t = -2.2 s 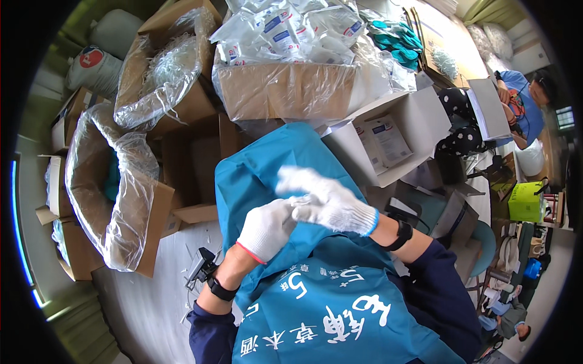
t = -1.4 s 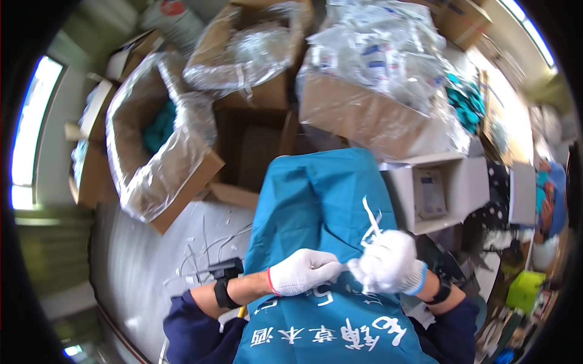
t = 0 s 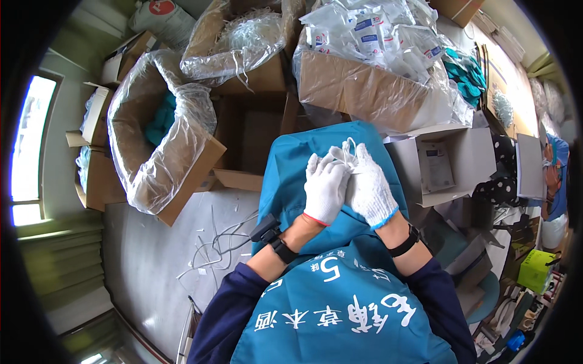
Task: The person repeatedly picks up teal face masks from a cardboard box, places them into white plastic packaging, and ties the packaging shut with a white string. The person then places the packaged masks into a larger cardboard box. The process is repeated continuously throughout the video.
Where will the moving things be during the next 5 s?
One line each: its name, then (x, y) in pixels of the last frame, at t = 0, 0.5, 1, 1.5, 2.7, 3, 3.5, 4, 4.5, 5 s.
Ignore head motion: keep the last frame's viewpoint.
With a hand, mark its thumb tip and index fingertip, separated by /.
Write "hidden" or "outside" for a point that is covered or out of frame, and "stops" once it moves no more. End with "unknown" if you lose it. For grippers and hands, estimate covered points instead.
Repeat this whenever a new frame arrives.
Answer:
white elastic mask straps: (347, 153) (285, 116) hidden hidden hidden hidden hidden hidden hidden hidden
white plastic mask packets: (437, 167) (437, 167) (437, 167) (426, 165) (438, 145) (441, 155) (341, 197) (361, 209) (336, 203) (339, 216)
left hand: (345, 174)/(346, 167) (282, 108)/(289, 116) (272, 89)/(266, 87) (295, 153)/(293, 139) (298, 150)/(296, 139) (366, 151)/(362, 127) (339, 176)/(335, 162) (366, 193)/(366, 187) (374, 194)/(370, 195) (345, 203)/(344, 203)
right hand: (363, 145)/(336, 145) (373, 187)/(358, 194) (394, 202)/(384, 208) (414, 164)/(419, 159) (456, 130)/(460, 122) (479, 134)/(472, 123) (371, 179)/(371, 166) (376, 186)/(376, 176) (368, 161)/(376, 162) (356, 181)/(351, 184)

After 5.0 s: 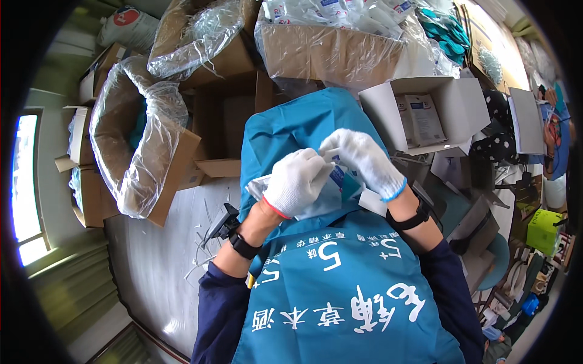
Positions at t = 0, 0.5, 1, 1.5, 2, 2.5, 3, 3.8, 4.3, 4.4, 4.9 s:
white plastic mask packets: (319, 187) (313, 192) (310, 195) (324, 154) (294, 150) (303, 165) (311, 149) (340, 46) hidden hidden hidden
teal folded face mask: hidden hidden hidden hidden hidden (284, 157) (184, 152) (193, 201) (228, 208) (237, 205) (273, 169)
teal folded face mask: hidden hidden hidden hidden (302, 155) (298, 183) (303, 160) (204, 159) (244, 174) (254, 172) (325, 80)
left hand: (323, 173)/(322, 173) (308, 166)/(302, 164) (318, 163)/(307, 168) (307, 173)/(296, 169) (249, 149)/(256, 144) (281, 171)/(279, 157) (173, 166)/(177, 149) (167, 179)/(169, 179) (204, 178)/(208, 179) (214, 172)/(218, 173) (250, 158)/(251, 153)
right hand: (331, 146)/(327, 151) (335, 149)/(335, 147) (320, 150)/(325, 151) (326, 104)/(326, 112) (309, 187)/(302, 156) (336, 163)/(326, 157) (347, 155)/(338, 149) (370, 77)/(366, 68) outside (322, 76)/(307, 59) (353, 92)/(347, 95)

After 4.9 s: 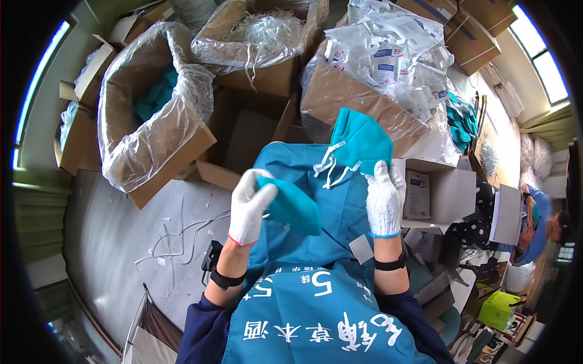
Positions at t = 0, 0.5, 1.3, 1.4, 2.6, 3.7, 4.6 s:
teal folded face mask: (291, 206) (317, 167) (297, 158) (300, 158) (298, 171) (286, 215) hidden
teal folded face mask: (361, 142) (335, 155) (313, 152) (314, 152) (309, 162) (290, 210) hidden
white elastic mask straps: hidden (316, 202) (323, 213) (323, 213) (313, 201) (337, 132) (356, 176)
left hand: (275, 188)/(276, 183) (300, 157)/(298, 153) (299, 159)/(303, 155) (307, 161)/(308, 155) (269, 167)/(282, 161) (289, 207)/(287, 205) (297, 158)/(297, 147)
right hand: (380, 162)/(374, 162) (359, 178)/(339, 157) (346, 164)/(339, 172) (345, 157)/(339, 162) (324, 171)/(324, 168) (358, 107)/(349, 109) (381, 157)/(371, 158)

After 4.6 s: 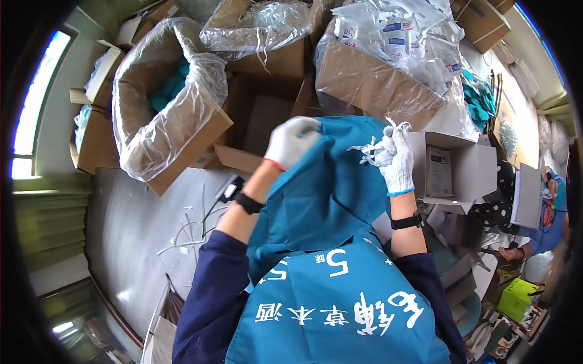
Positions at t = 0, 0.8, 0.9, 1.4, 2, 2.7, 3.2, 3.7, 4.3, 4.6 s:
white elastic mask straps: (375, 150) (377, 161) (378, 162) (375, 166) (356, 172) (365, 275) (419, 206) (404, 200) (399, 193) (400, 185)
left hand: (314, 134)/(313, 123) (369, 153)/(372, 160) (369, 155)/(372, 162) (363, 160)/(366, 170) (350, 196)/(350, 194) (300, 270)/(299, 270) (348, 151)/(354, 168) (393, 215)/(390, 216) (385, 179)/(386, 190) (390, 178)/(390, 191)
right hand: (399, 129)/(389, 130) (406, 136)/(397, 138) (406, 137)/(397, 138) (402, 139)/(394, 139) (353, 182)/(358, 178) (370, 294)/(386, 298) (457, 145)/(456, 167) (438, 133)/(444, 163) (440, 138)/(440, 160) (419, 150)/(415, 160)

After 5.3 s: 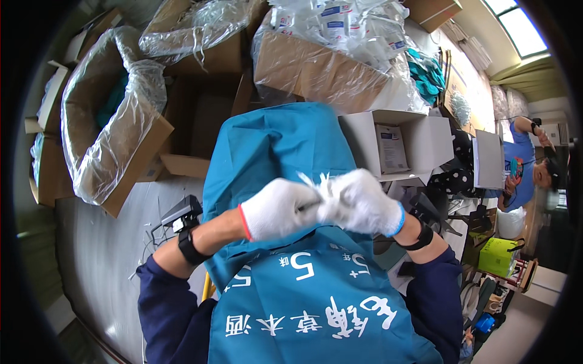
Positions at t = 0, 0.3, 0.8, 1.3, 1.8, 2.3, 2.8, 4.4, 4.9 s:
white elastic mask straps: (324, 191) (319, 274) (378, 164) (309, 143) (235, 133) hidden hidden hidden hidden
white plastic mask packets: (392, 149) (392, 149) (392, 149) (392, 149) (392, 149) (392, 149) (383, 150) (288, 186) (277, 195)
left hand: (321, 212)/(314, 212) (299, 273)/(295, 275) (185, 138)/(190, 138) (302, 162)/(296, 143) (235, 143)/(239, 149) (199, 60)/(198, 61) (253, 138)/(255, 137) (289, 165)/(290, 149) (292, 178)/(290, 176)
right hand: (316, 215)/(327, 207) (321, 284)/(331, 278) (369, 163)/(370, 175) (303, 139)/(297, 146) (325, 174)/(309, 177) (338, 181)/(325, 184) (387, 143)/(394, 138) (313, 147)/(315, 142) (303, 168)/(304, 167)

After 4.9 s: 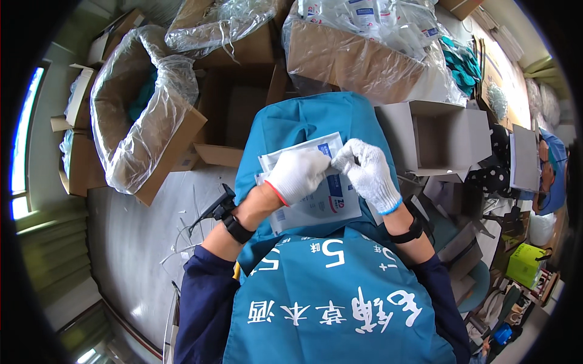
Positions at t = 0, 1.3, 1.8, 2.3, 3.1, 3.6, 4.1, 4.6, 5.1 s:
white plastic mask packets: (312, 187) (313, 194) (307, 198) (327, 201) (312, 214) (303, 197) (320, 171) (323, 168) (313, 184)
teal folded face mask: hidden hidden hidden hidden (301, 194) (267, 112) (265, 178) (265, 227) (208, 206)
teal folded face mask: hidden hidden hidden hidden hidden hidden (327, 201) (309, 189) (245, 190)
left hand: (327, 170)/(325, 168) (324, 156)/(323, 154) (318, 165)/(326, 164) (286, 151)/(294, 151) (299, 199)/(298, 191) (253, 118)/(252, 109) (320, 207)/(330, 181) (294, 198)/(296, 188) (203, 139)/(216, 143)
right hand: (339, 160)/(339, 159) (339, 147)/(346, 143) (326, 138)/(333, 143) (343, 132)/(347, 137) (334, 139)/(341, 144) (323, 150)/(334, 153) (328, 125)/(334, 129) (330, 136)/(336, 133) (325, 155)/(331, 152)

